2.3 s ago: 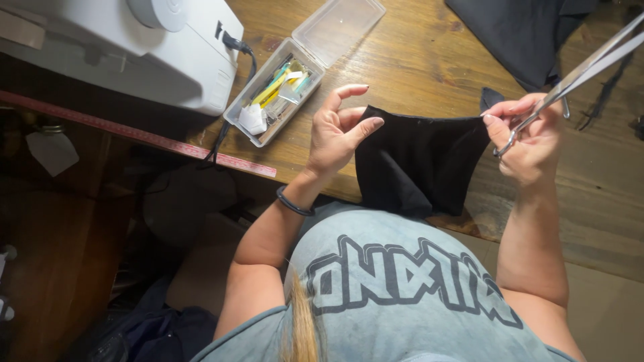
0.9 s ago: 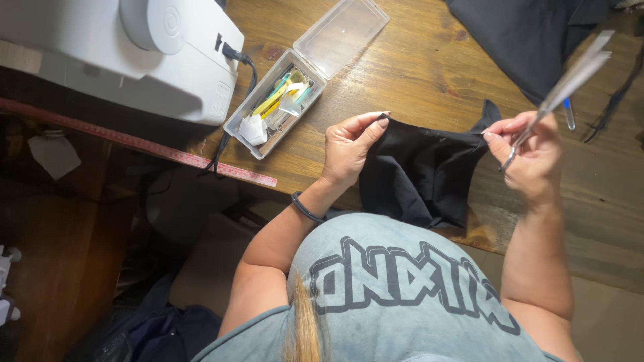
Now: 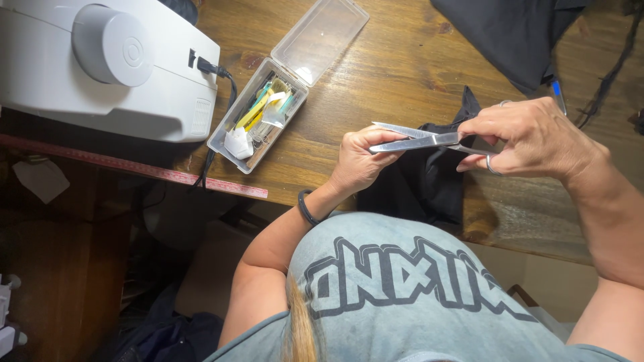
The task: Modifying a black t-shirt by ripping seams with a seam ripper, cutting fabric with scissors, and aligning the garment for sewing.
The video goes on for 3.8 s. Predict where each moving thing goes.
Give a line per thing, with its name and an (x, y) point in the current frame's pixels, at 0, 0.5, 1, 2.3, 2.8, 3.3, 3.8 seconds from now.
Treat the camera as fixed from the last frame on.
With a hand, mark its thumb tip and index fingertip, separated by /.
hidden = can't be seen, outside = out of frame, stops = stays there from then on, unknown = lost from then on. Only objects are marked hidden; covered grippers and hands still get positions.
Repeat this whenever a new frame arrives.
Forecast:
silver metal scissors: (441, 140) (442, 145) (446, 150) (604, 184) (599, 188) stops
small black fabric piece: (428, 181) (429, 183) (431, 183) (414, 167) (398, 179) (439, 257) (465, 358)
left hand: (405, 150)/(406, 139) (411, 156)/(414, 146) (414, 159)/(417, 149) (374, 120)/(382, 114) (433, 156)/(441, 140) (363, 202)/(359, 193) outside
right hand: (462, 161)/(464, 140) (464, 165)/(466, 149) (474, 164)/(473, 157) (564, 201)/(583, 193) (444, 154)/(444, 151) (538, 281)/(531, 278) (593, 354)/(590, 355)

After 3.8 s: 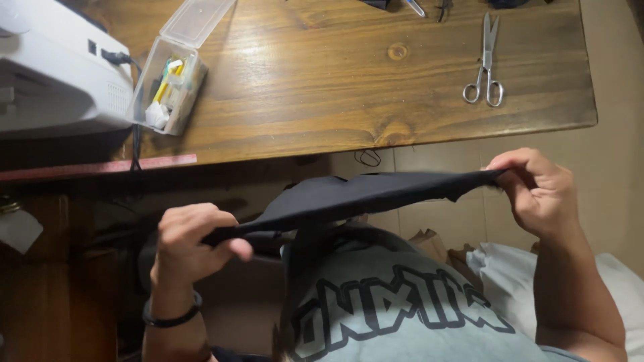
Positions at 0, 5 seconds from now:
left hand: (255, 244)/(233, 226) (282, 12)/outside

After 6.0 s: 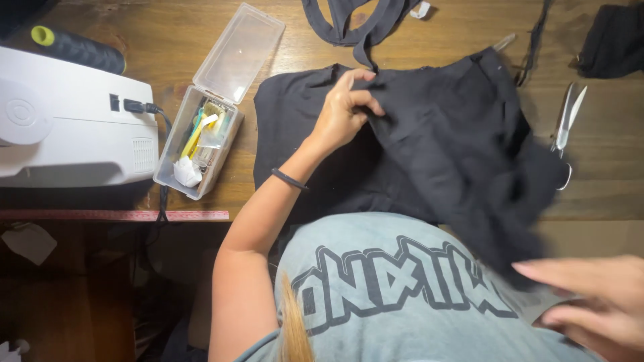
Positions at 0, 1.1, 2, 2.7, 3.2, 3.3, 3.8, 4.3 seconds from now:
black t-shirt panel with hem: (473, 151) (452, 161) (469, 146) (473, 143) stops
left hand: (356, 116)/(379, 113) (353, 121)/(351, 101) (375, 115)/(378, 119) (375, 115)/(379, 120) (374, 116)/(377, 122) (375, 116)/(378, 121) (375, 115)/(378, 119) (377, 123)/(377, 118)
right hand: (544, 321)/(524, 268) (425, 123)/(424, 125) (390, 116)/(390, 102) (387, 118)/(386, 106) (384, 121)/(382, 109) (385, 121)/(382, 109) (385, 123)/(385, 103) (388, 123)/(393, 107)

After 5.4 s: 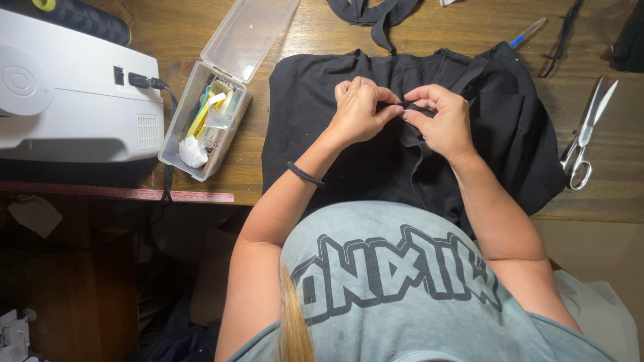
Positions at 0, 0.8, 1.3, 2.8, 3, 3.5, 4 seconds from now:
black t-shirt panel with hem: (493, 139) (472, 158) (467, 147) (462, 147) (461, 146) (466, 150) (518, 149)
left hand: (397, 110)/(395, 105) (396, 107)/(394, 107) (360, 80)/(346, 38) (388, 62)/(377, 59) (384, 60)/(372, 59) (413, 123)/(407, 95) (411, 130)/(409, 101)
right hand: (405, 112)/(405, 94) (488, 115)/(484, 110) (464, 63)/(475, 58) (434, 58)/(440, 57) (442, 59)/(449, 60) (484, 103)/(494, 98) outside

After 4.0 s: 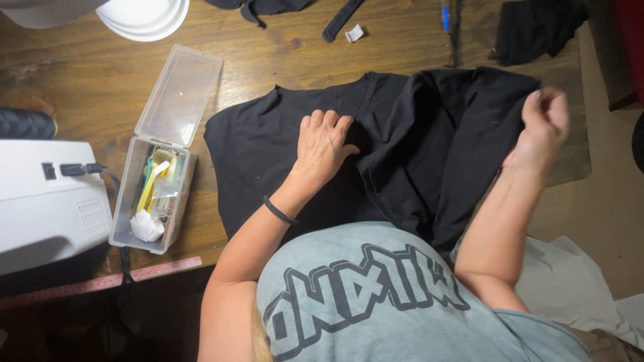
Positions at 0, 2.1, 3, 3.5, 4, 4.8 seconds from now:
black t-shirt panel with neckline: (267, 156) (267, 156) (267, 156) (374, 157) (281, 61) (281, 61)
black t-shirt panel with hem: (448, 146) (361, 114) (390, 128) (434, 178) (486, 237) (358, 188)
left hand: (355, 150)/(346, 125) (430, 208)/(434, 171) (328, 124)/(318, 111) (318, 145)/(312, 129) unknown
right hand: (531, 93)/(536, 101) (467, 119)/(464, 118) (454, 116)/(464, 109) unknown

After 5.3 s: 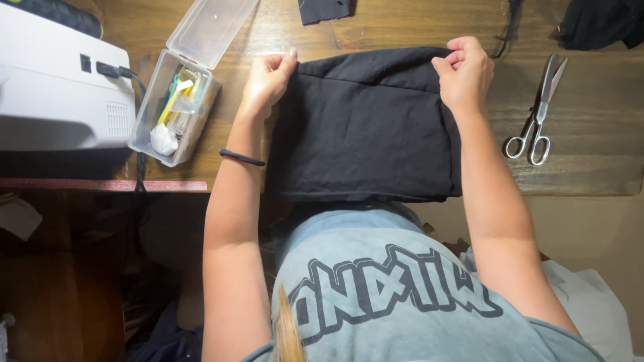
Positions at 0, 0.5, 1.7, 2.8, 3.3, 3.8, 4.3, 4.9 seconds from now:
black t-shirt panel with hem: (364, 126) (358, 120) (351, 105) (360, 91) (357, 112) (362, 119) (360, 117) (357, 115)
left hand: (296, 51)/(295, 74) (295, 60)/(286, 62) (287, 52)/(281, 43) (315, 93)/(304, 63) (285, 188)/(265, 153) (282, 182)/(274, 174) (277, 185)/(286, 167) (284, 176)/(287, 165)
right hand: (435, 59)/(448, 48) (448, 44)/(449, 42) (416, 17)/(428, 3) (467, 69)/(465, 68) (445, 136)/(454, 128) (445, 139)/(453, 132) (445, 149)/(456, 144) (445, 143)/(452, 141)

